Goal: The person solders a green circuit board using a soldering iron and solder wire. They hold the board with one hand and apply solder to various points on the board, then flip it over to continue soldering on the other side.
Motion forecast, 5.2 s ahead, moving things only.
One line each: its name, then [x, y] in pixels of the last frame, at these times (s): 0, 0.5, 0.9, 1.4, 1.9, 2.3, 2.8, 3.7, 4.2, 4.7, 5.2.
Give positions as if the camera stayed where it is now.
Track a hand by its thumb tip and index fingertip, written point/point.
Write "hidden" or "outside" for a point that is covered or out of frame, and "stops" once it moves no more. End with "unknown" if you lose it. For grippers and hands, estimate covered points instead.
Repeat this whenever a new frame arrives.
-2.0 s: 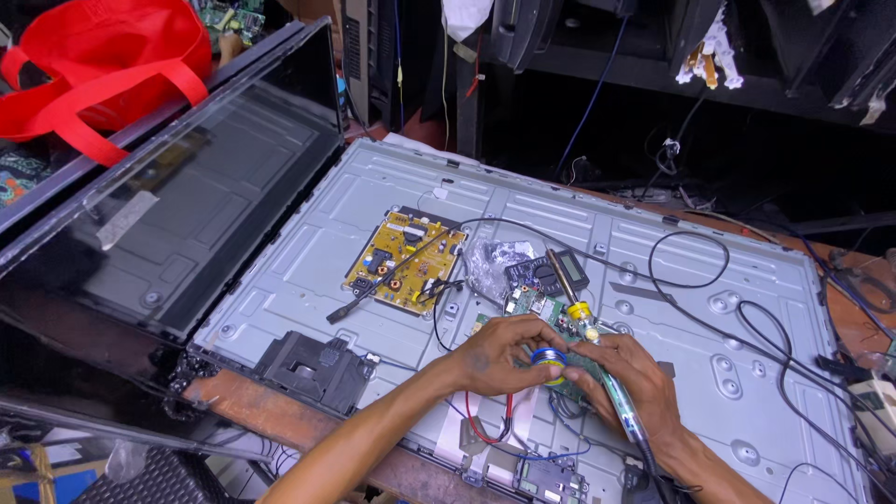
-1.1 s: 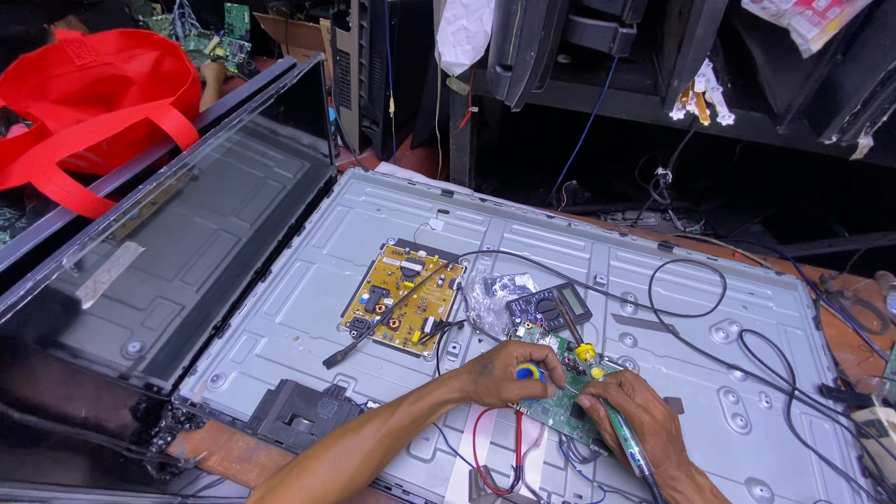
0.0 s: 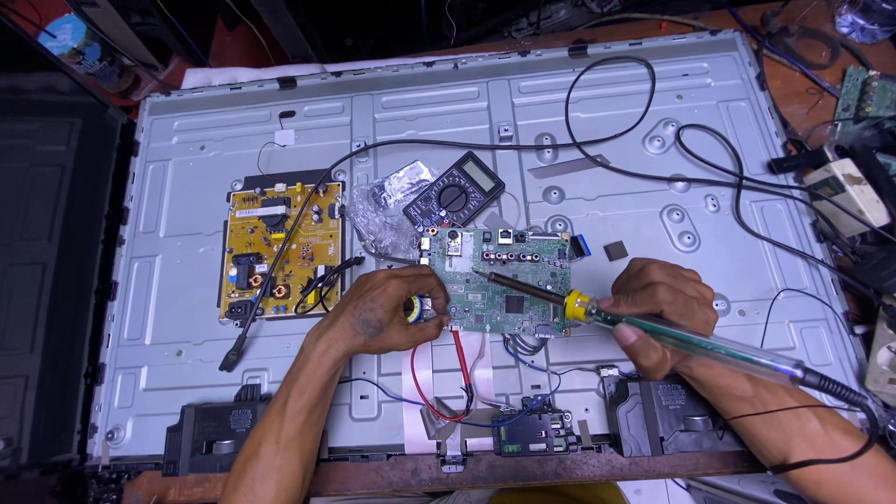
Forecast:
soldering iron with yellow collar: [651, 329] [622, 362] [642, 339] [640, 344] [636, 352] [635, 354] [633, 351] [607, 267] [617, 277] [618, 286] [620, 288]
blue and yellow solder wire spool: [416, 308] [420, 306] [431, 315] [422, 334] [449, 340] [453, 341] [460, 334] [448, 342] stops
left hand: [442, 320]/[438, 313] [446, 320]/[436, 311] [454, 327]/[447, 315] [459, 338]/[442, 335] [464, 331]/[462, 326] [464, 329]/[461, 324] [466, 323]/[465, 323] [460, 330]/[457, 316] [458, 325]/[457, 318] stops
right hand: [619, 329]/[603, 309] [588, 362]/[569, 348] [608, 332]/[587, 319] [602, 337]/[584, 330] [590, 347]/[577, 341] [592, 348]/[576, 342] [592, 346]/[577, 338] [587, 258]/[567, 254] [589, 278]/[570, 265] [589, 292]/[574, 284] [592, 293]/[577, 284]

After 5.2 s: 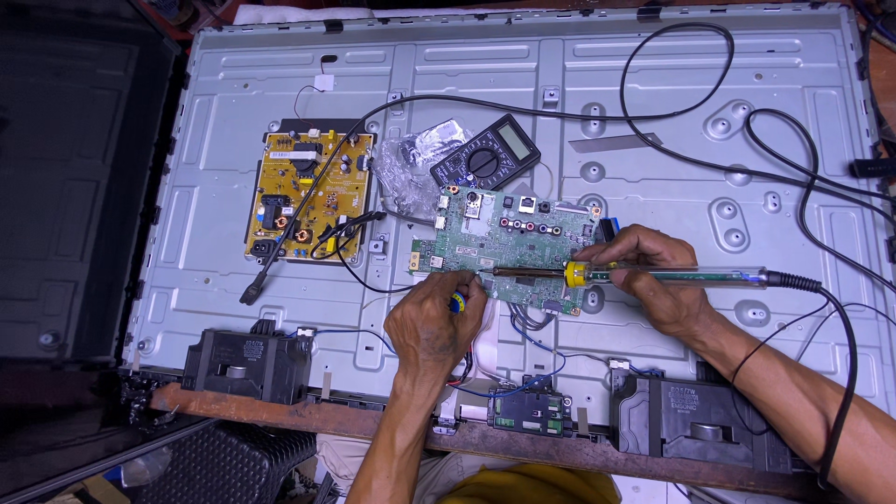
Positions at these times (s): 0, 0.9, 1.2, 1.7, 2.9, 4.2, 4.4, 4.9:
soldering iron with yellow collar: [644, 276] [641, 279] [641, 278] [640, 280] [654, 277] [635, 287] [644, 299] [649, 336]
blue and yellow solder wire spool: [456, 302] [457, 302] [458, 301] [457, 301] [427, 306] [428, 261] stops
left hand: [469, 282]/[471, 286] [470, 282]/[472, 286] [471, 282]/[472, 286] [470, 282]/[472, 287] [445, 299]/[440, 273] [450, 277]/[449, 259] [445, 277]/[441, 264] [457, 268]/[459, 265]
right hand: [613, 276]/[599, 266] [610, 278]/[597, 270] [609, 278]/[597, 270] [608, 279]/[596, 269] [632, 275]/[616, 263] [595, 274]/[593, 253] [595, 287]/[597, 269] [595, 323]/[599, 305]

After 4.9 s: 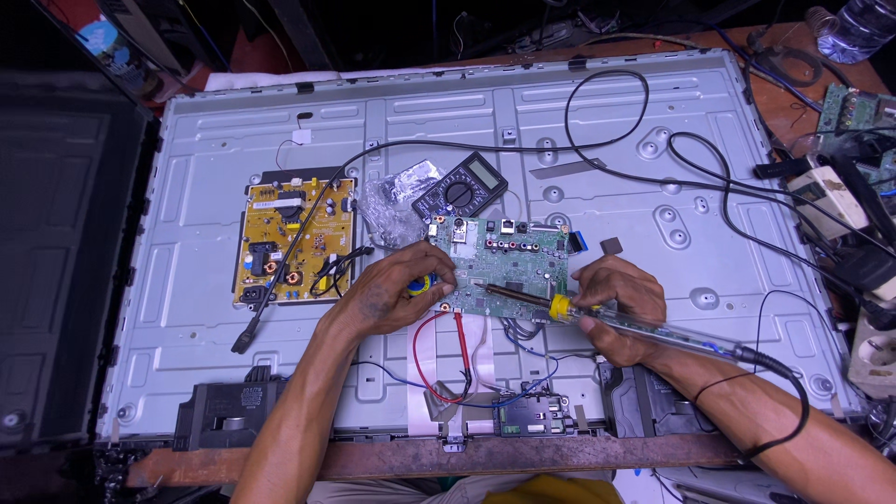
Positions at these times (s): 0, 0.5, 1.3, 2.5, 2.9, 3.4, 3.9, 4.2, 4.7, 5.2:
soldering iron with yellow collar: [626, 325] [609, 339] stops
right hand: [579, 320]/[579, 306] [568, 334]/[564, 325] stops

